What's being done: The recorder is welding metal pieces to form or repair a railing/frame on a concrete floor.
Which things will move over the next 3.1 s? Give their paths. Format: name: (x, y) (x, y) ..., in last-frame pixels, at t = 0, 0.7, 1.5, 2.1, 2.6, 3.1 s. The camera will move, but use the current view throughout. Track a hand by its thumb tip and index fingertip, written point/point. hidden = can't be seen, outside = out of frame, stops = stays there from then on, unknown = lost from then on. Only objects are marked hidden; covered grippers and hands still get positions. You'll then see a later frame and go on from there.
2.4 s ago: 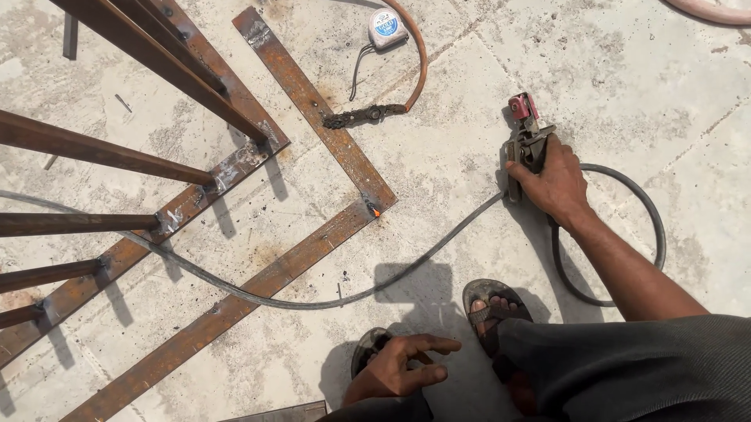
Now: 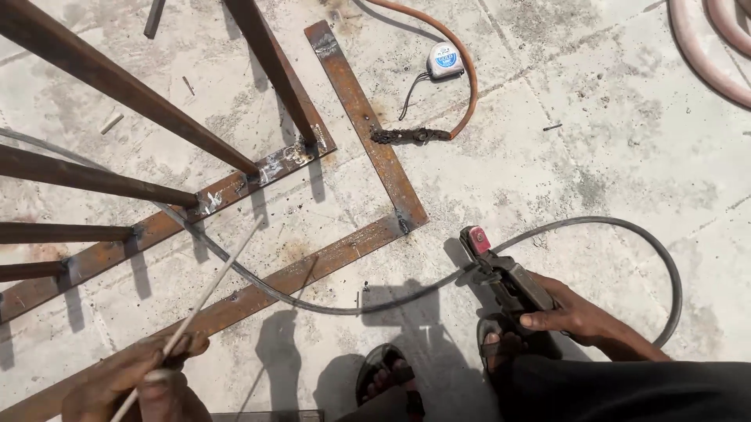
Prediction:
red-tipped electrode holder with cable: (507, 285) (494, 307) (500, 296) (496, 296) (500, 297) (515, 285)
thin welding rod: (191, 319) (333, 327) (370, 314) (366, 314) (372, 318) (387, 267)
left hand: (256, 413)/(256, 393) (379, 307)/(379, 304) (366, 325)/(371, 295) (357, 330)/(367, 298) (366, 337)/(376, 305) (341, 328)/(339, 303)
right hand: (529, 318)/(526, 276) (528, 356)/(479, 318) (530, 341)/(490, 295) (522, 339)/(491, 297) (521, 340)/(500, 303) (515, 314)/(522, 277)

